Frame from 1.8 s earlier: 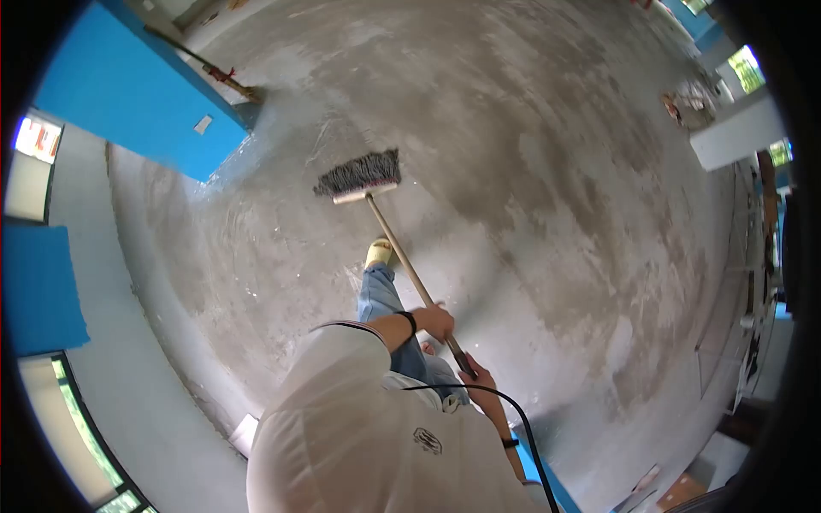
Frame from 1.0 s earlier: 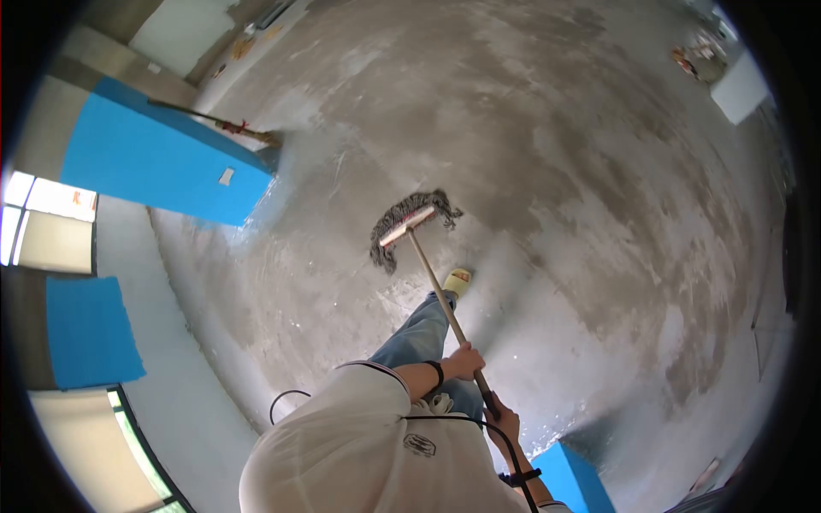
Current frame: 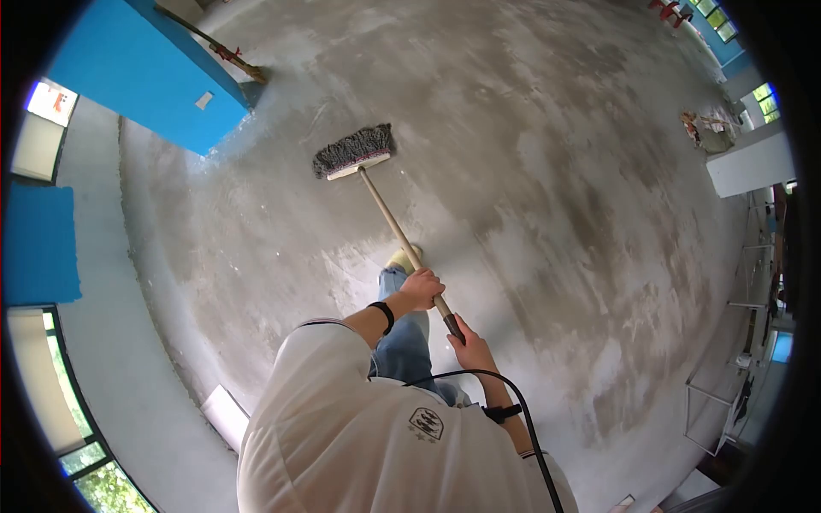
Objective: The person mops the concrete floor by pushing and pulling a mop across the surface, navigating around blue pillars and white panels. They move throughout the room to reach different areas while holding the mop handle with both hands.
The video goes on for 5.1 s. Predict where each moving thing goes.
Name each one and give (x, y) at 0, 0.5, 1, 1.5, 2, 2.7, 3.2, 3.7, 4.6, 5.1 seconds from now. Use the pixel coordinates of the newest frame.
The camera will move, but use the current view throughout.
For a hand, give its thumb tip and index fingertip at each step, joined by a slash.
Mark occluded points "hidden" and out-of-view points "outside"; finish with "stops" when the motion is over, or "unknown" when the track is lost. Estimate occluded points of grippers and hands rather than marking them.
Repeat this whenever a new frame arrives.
gray string mop with wooden handle: (362, 171) (433, 338) (418, 279) (380, 203) (372, 288) (387, 397) (344, 326) (297, 302) (353, 489) (371, 479)
left hand: (433, 298)/(436, 295) (472, 473)/(473, 467) (454, 421)/(461, 415) (459, 320)/(468, 314) (431, 403)/(432, 397) (398, 501)/(402, 497) (389, 434)/(397, 431) (325, 410)/(333, 403) outside outside
right hand: (450, 339)/(457, 317) (485, 509)/(495, 495) (467, 458)/(476, 443) (484, 355)/(491, 337) (444, 448)/(452, 425) outside (409, 481)/(411, 462) (325, 449)/(338, 434) outside outside

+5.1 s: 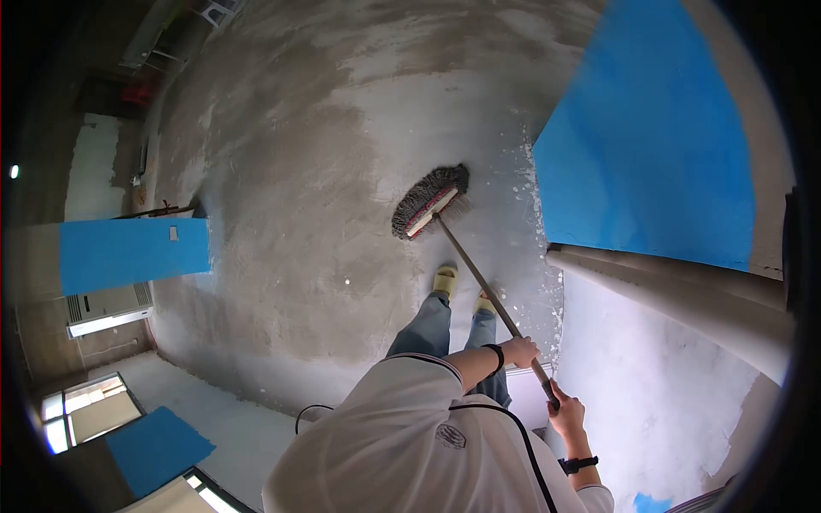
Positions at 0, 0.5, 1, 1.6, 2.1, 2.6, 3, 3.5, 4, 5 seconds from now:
gray string mop with wooden handle: (437, 215) (355, 145) (339, 155) (439, 216) (400, 119) (328, 37) (339, 63) (387, 141) (396, 80) (449, 140)
left hand: (528, 362)/(529, 358) (418, 250)/(431, 241) (442, 269)/(429, 241) (481, 396)/(472, 393) (469, 267)/(465, 264) (374, 95)/(377, 100) (394, 167)/(409, 159) (418, 291)/(426, 280) (405, 200)/(414, 184) (497, 328)/(487, 328)
right hand: (550, 404)/(554, 379) (436, 286)/(440, 257) (423, 305)/(443, 279) (458, 431)/(478, 413) (462, 296)/(475, 272) (373, 119)/(382, 103) (405, 184)/(416, 164) (400, 343)/(421, 322) (404, 243)/(418, 224) (476, 353)/(486, 359)

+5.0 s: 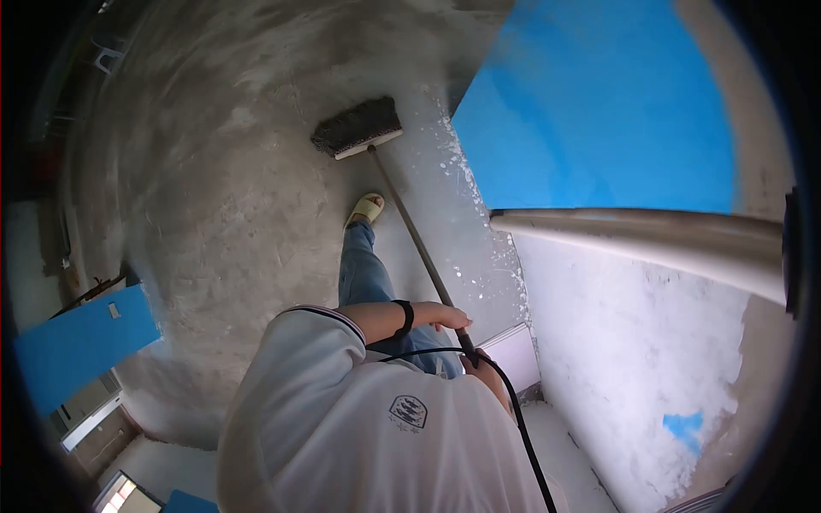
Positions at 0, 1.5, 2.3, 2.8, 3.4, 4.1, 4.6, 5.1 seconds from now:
gray string mop with wooden handle: (372, 149) (480, 233) (373, 357) (382, 338) (398, 388) (402, 415) (427, 413) (443, 358)
left hand: (472, 325)/(460, 327) (460, 344)/(451, 336) (388, 486)/(390, 474) (361, 452)/(351, 444) (367, 438)/(374, 435) (340, 493)/(348, 487) (380, 467)/(377, 454) (413, 401)/(408, 395)
right hand: (464, 357)/(473, 358) (455, 377)/(464, 358) outside (342, 496)/(352, 485) (361, 480)/(371, 474) outside (364, 492)/(377, 489) (400, 449)/(411, 441)

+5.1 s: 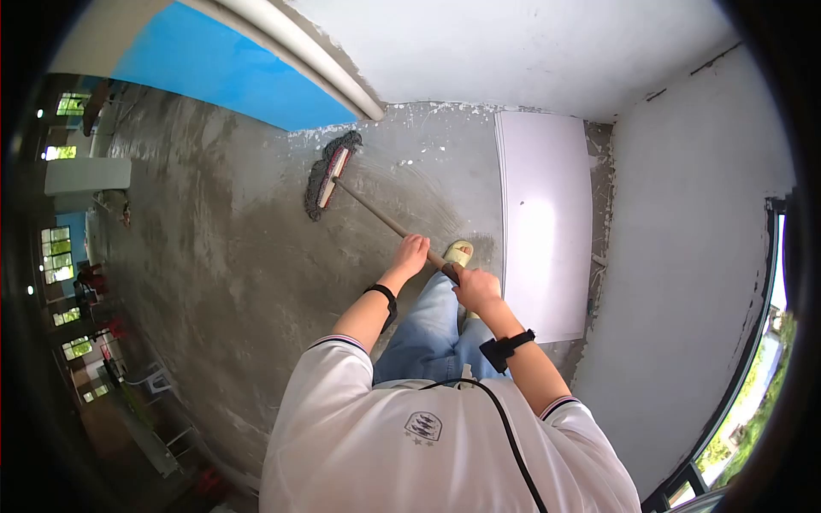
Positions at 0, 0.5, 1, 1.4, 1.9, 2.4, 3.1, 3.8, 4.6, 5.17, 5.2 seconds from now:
gray string mop with wooden handle: (337, 181) (367, 224) (498, 357) (505, 354) (466, 245) (426, 219) (459, 354) (340, 242) (190, 271) (169, 217) (169, 214)
left hand: (426, 243)/(424, 246) (472, 338)/(480, 313) (510, 458)/(524, 448) (496, 451)/(505, 442) (488, 349)/(497, 340) (491, 347)/(491, 341) (480, 455)/(487, 447) (439, 334)/(444, 327) (267, 304)/(263, 296) (217, 259)/(214, 252) (218, 259)/(215, 252)
right hand: (454, 289)/(457, 270) (501, 373)/(506, 354) (518, 500)/(531, 488) (498, 485)/(511, 473) (501, 396)/(508, 378) (508, 404)/(512, 381) (490, 489)/(499, 477) (456, 390)/(450, 366) (264, 333)/(256, 312) (201, 275)/(202, 258) (202, 275)/(203, 257)

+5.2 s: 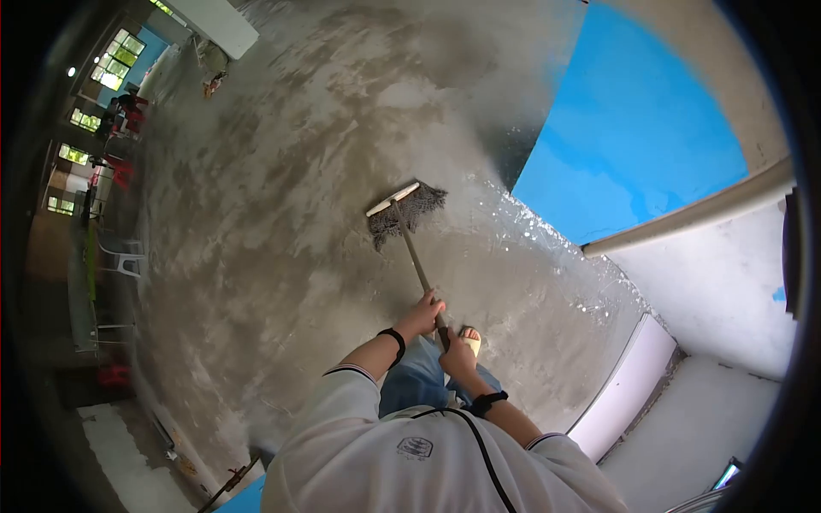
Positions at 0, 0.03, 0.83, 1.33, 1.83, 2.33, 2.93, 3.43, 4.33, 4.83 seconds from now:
gray string mop with wooden handle: (395, 205) (393, 199) (341, 137) (404, 181) (501, 249) (438, 182) (409, 216) (468, 289) (268, 210) (263, 222)
left hand: (437, 319)/(440, 308) (437, 318)/(438, 308) (414, 220)/(415, 213) (534, 255)/(536, 251) (607, 367)/(605, 365) (534, 298)/(537, 285) (523, 302)/(518, 290) (584, 366)/(585, 360) (361, 251)/(358, 249) (358, 275)/(360, 267)
right hand: (447, 354)/(450, 326) (445, 353)/(449, 324) (422, 245)/(427, 223) (565, 290)/(561, 263) (628, 391)/(629, 368) (552, 314)/(553, 293) (546, 327)/(532, 296) (616, 385)/(603, 364) (365, 261)/(348, 241) (371, 290)/(359, 264)

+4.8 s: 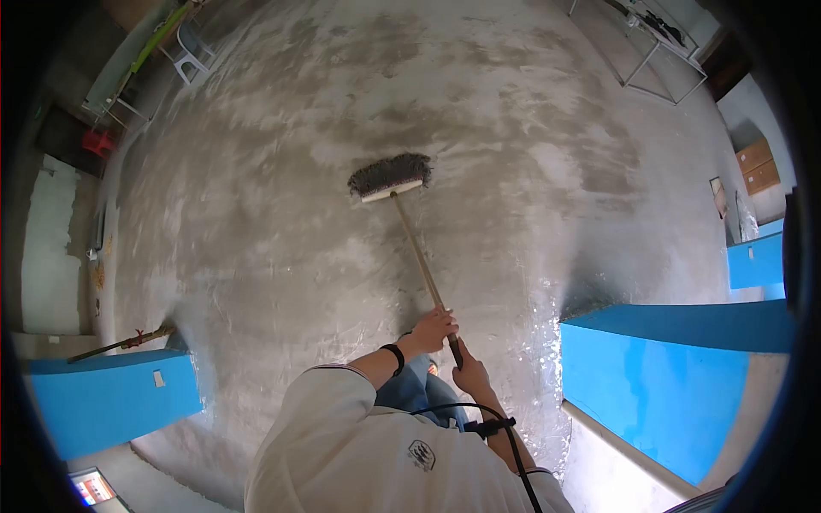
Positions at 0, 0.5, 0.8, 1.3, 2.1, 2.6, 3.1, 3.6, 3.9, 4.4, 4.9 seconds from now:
gray string mop with wooden handle: (394, 195) (420, 279) (402, 240) (319, 125) (315, 75) (290, 92) (276, 119) (296, 172) (311, 162) (294, 75) (276, 45)
left hand: (446, 336)/(454, 332) (473, 427)/(483, 422) (465, 393)/(465, 389) (366, 229)/(370, 225) (339, 149)/(341, 146) (307, 187)/(311, 183) (298, 227)/(304, 218) (290, 305)/(295, 305) (273, 287)/(273, 285) (294, 157)/(295, 158) (264, 109)/(269, 103)
right hand: (457, 370)/(463, 336) (495, 466)/(497, 438) (486, 428)/(485, 399) (369, 244)/(369, 216) (334, 153)/(340, 135) (297, 199)/(305, 174) (286, 246)/(297, 217) (266, 332)/(288, 321) (253, 312)/(274, 307) (270, 169)/(287, 156) (242, 111)/(258, 98)

